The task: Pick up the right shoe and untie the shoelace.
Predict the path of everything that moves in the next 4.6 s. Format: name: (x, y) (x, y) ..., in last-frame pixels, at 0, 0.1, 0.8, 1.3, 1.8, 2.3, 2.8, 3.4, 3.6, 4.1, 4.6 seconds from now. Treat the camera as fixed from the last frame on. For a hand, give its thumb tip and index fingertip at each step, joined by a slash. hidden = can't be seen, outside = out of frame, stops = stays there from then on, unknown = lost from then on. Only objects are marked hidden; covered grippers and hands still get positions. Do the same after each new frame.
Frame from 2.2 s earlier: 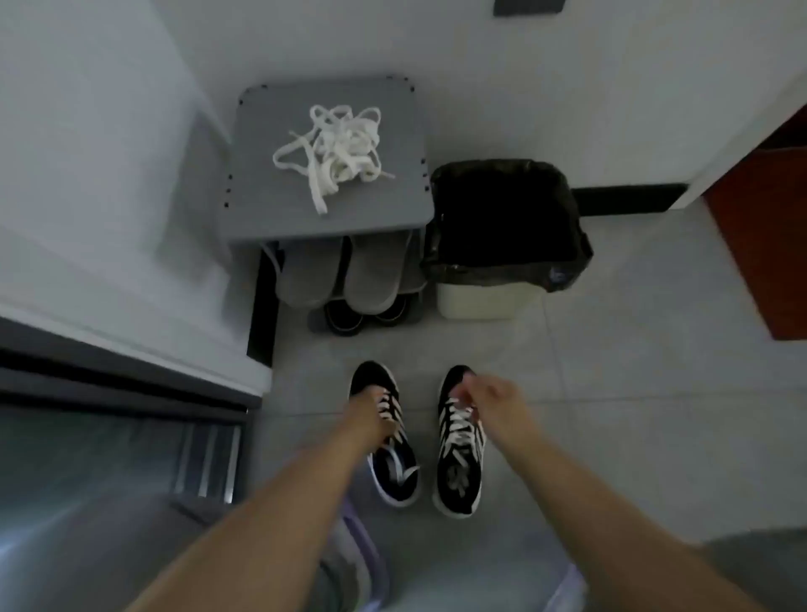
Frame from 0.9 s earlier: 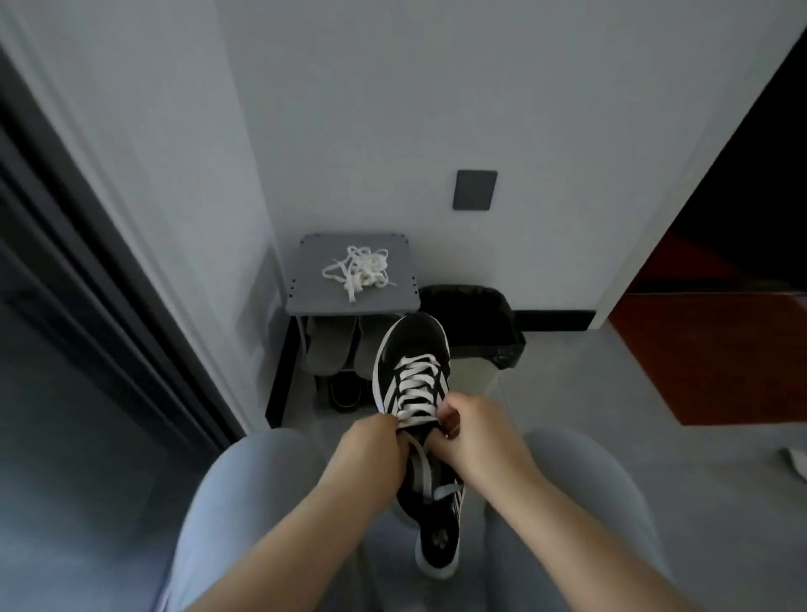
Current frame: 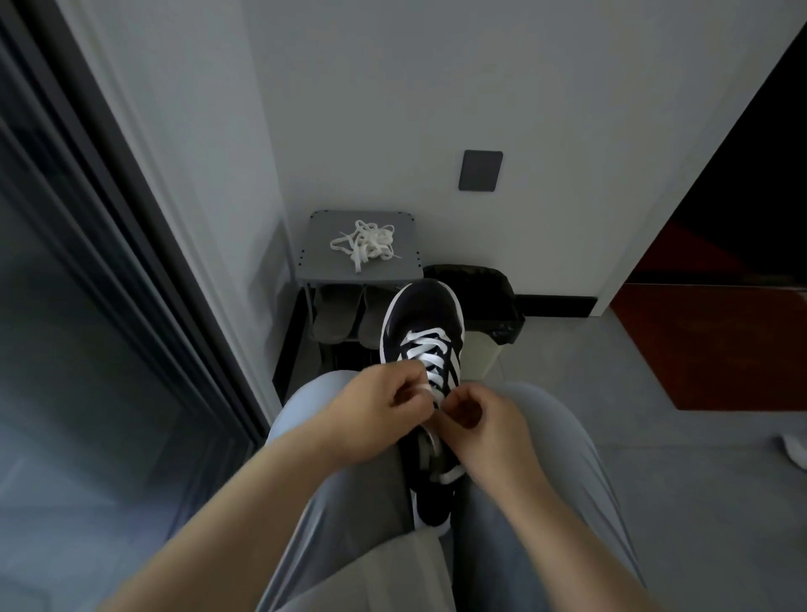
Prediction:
white shoelace: (430, 363) (431, 367) (421, 366) (415, 365) (433, 368) (445, 362) (448, 357) stops
left hand: (428, 392)/(413, 406) (414, 391)/(404, 392) (328, 301)/(336, 313) (297, 319)/(288, 289) (227, 308)/(230, 327) (285, 306)/(267, 305) (428, 417)/(427, 395) (403, 377)/(406, 382) (407, 379)/(403, 385) (406, 367)/(409, 376) (417, 368)/(416, 377)
right hand: (422, 410)/(441, 414) (430, 403)/(442, 414) (434, 393)/(451, 399) (422, 381)/(440, 395) (445, 361)/(463, 375) (477, 347)/(480, 372) (470, 393)/(485, 394) (566, 301)/(566, 316) (452, 408)/(457, 381) (512, 331)/(511, 343) (460, 372)/(466, 370)

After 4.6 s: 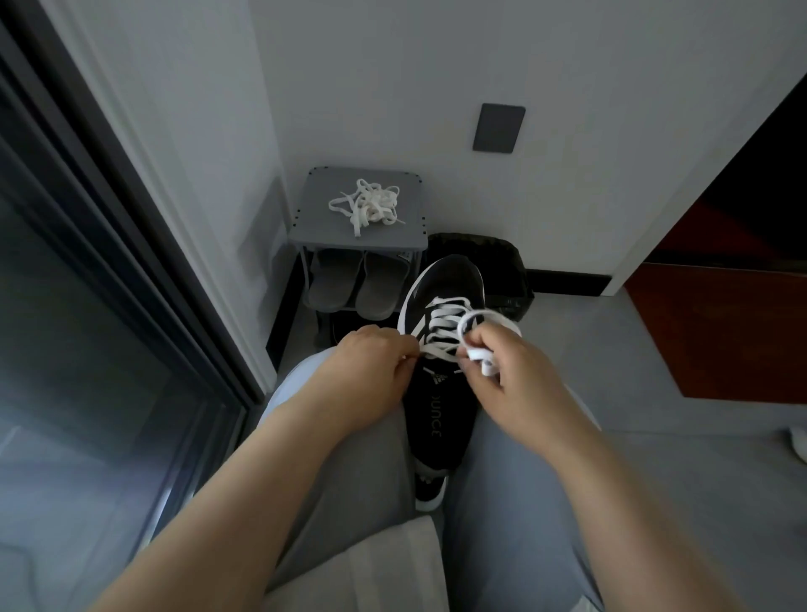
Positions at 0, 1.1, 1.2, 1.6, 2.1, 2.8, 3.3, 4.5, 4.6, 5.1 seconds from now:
white shoelace: (445, 332) (452, 316) (454, 315) (455, 325) (442, 333) (436, 330) (439, 325) (442, 337) (443, 341) (450, 334)
left hand: (413, 349)/(411, 357) (457, 359)/(477, 355) (455, 370)/(470, 364) (456, 354)/(463, 349) (425, 353)/(423, 343) (392, 348)/(390, 356) (413, 346)/(418, 352) (351, 300)/(358, 289) (411, 333)/(419, 315) (444, 368)/(436, 368)
right hand: (461, 356)/(468, 355) (468, 361)/(486, 376) (469, 363)/(485, 372) (521, 345)/(529, 370) (432, 386)/(441, 360) (508, 329)/(543, 298) (428, 355)/(426, 353) (455, 385)/(463, 349) (453, 395)/(462, 351) (447, 378)/(467, 390)

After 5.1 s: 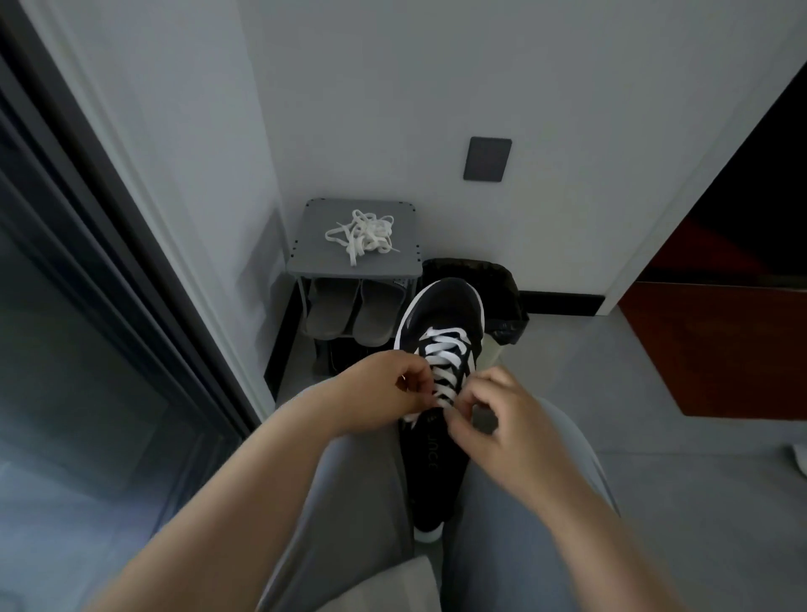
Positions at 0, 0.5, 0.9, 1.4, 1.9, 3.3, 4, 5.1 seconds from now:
white shoelace: (444, 363) (435, 365) (439, 372) (434, 372) (431, 366) (442, 358) (430, 352) (438, 343)
left hand: (439, 398)/(431, 398) (418, 372)/(408, 367) (395, 337)/(389, 318) (390, 367)/(369, 366) (258, 294)/(254, 304) (411, 375)/(409, 370) (292, 285)/(299, 293) (407, 370)/(407, 370)
right hand: (441, 408)/(462, 420) (431, 379)/(441, 390) (485, 354)/(489, 345) (483, 376)/(512, 396) (617, 309)/(647, 322) (461, 361)/(460, 376) (450, 367)/(453, 373) (428, 398)/(432, 391)

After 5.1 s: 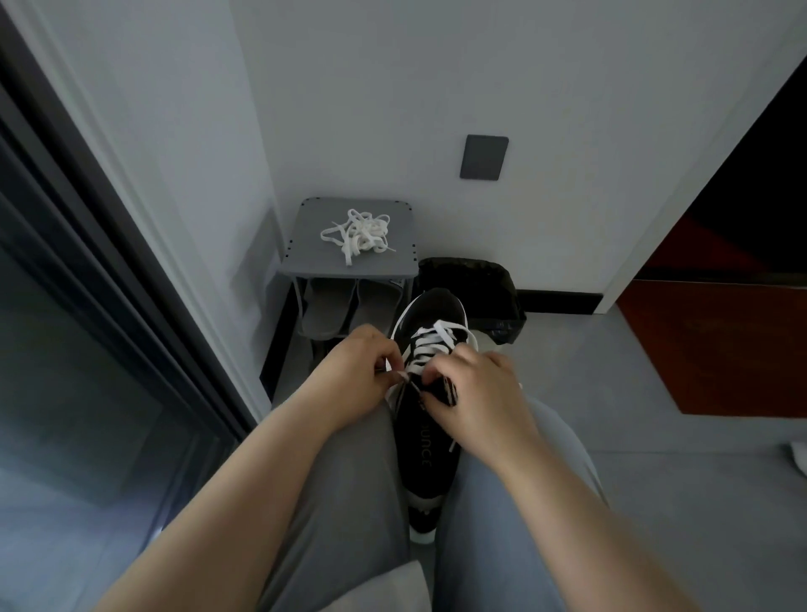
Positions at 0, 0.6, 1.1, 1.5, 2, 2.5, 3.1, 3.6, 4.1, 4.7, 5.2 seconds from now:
black sneaker with white stripes: (426, 391) (426, 391) (428, 393) (425, 391) (427, 400) (431, 407) (431, 407) (433, 406) (428, 412) (429, 405) (431, 405)
white shoelace: (432, 344) (430, 346) (433, 348) (430, 356) (433, 373) (432, 378) (426, 376) (434, 372) (428, 373) (435, 368) (436, 368)
left hand: (402, 372)/(401, 371) (404, 367)/(399, 379) (401, 361)/(410, 373) (349, 325)/(364, 340) (423, 389)/(415, 386) (414, 373)/(410, 379) (390, 358)/(392, 339) (359, 357)/(356, 359) (265, 305)/(274, 304) (401, 375)/(412, 370) (406, 369)/(403, 376)
right hand: (423, 400)/(426, 393) (411, 370)/(413, 374) (419, 370)/(416, 368) (421, 379)/(448, 352) (438, 420)/(444, 380) (446, 370)/(453, 383) (431, 366)/(444, 380) (505, 322)/(501, 336) (577, 307)/(595, 331) (484, 375)/(463, 361) (459, 350)/(461, 377)

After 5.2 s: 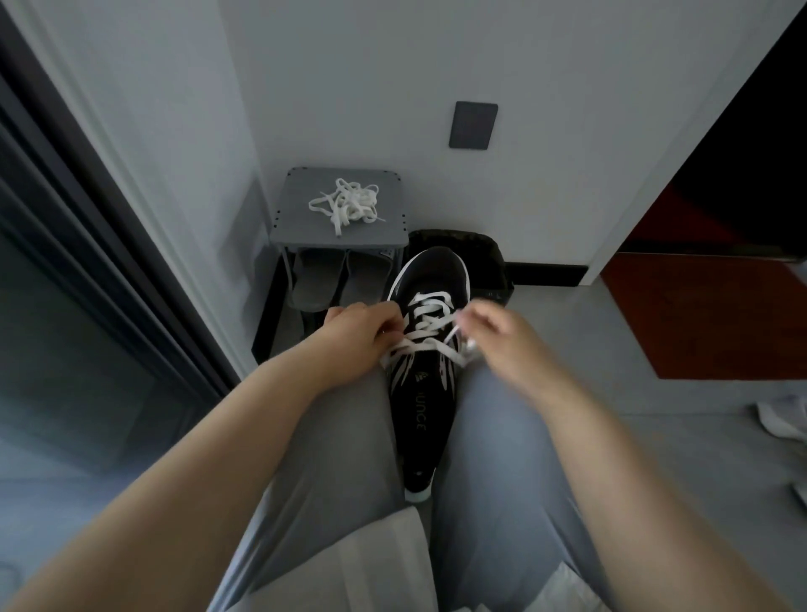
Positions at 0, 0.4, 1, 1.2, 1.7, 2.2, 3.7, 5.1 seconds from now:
white shoelace: (429, 328) (422, 330) (434, 320) (434, 317) (433, 316) (437, 310) (438, 312) (429, 318)
left hand: (399, 331)/(397, 337) (343, 282)/(348, 288) (400, 335)/(409, 318) (415, 329)/(410, 318) (391, 328)/(391, 339) (459, 340)/(433, 342) (443, 341)/(441, 339) (406, 342)/(404, 340)
right hand: (450, 311)/(453, 336) (454, 321)/(467, 322) (487, 287)/(504, 305) (451, 345)/(459, 336) (463, 340)/(455, 335) (454, 340)/(452, 341) (453, 330)/(465, 354) (446, 365)/(456, 357)

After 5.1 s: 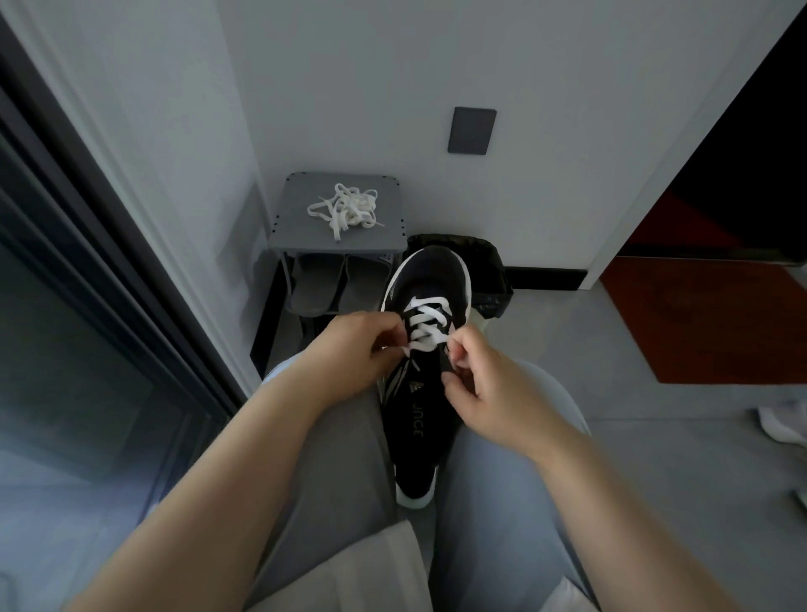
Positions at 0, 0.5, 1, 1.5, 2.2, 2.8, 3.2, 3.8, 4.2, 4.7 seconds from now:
left hand: (404, 348)/(403, 346) (395, 359)/(391, 362) (408, 350)/(403, 360) (396, 341)/(396, 355) (404, 333)/(403, 331) (423, 329)/(420, 331) (425, 338)/(410, 323) (380, 292)/(384, 291) (341, 290)/(325, 307) (323, 326)/(327, 287)
right hand: (444, 372)/(454, 363) (417, 365)/(426, 369) (421, 366)/(426, 367) (405, 357)/(411, 351) (429, 333)/(445, 341) (443, 322)/(445, 324) (478, 323)/(463, 311) (502, 290)/(483, 308) (527, 278)/(513, 328) (474, 345)/(468, 319)

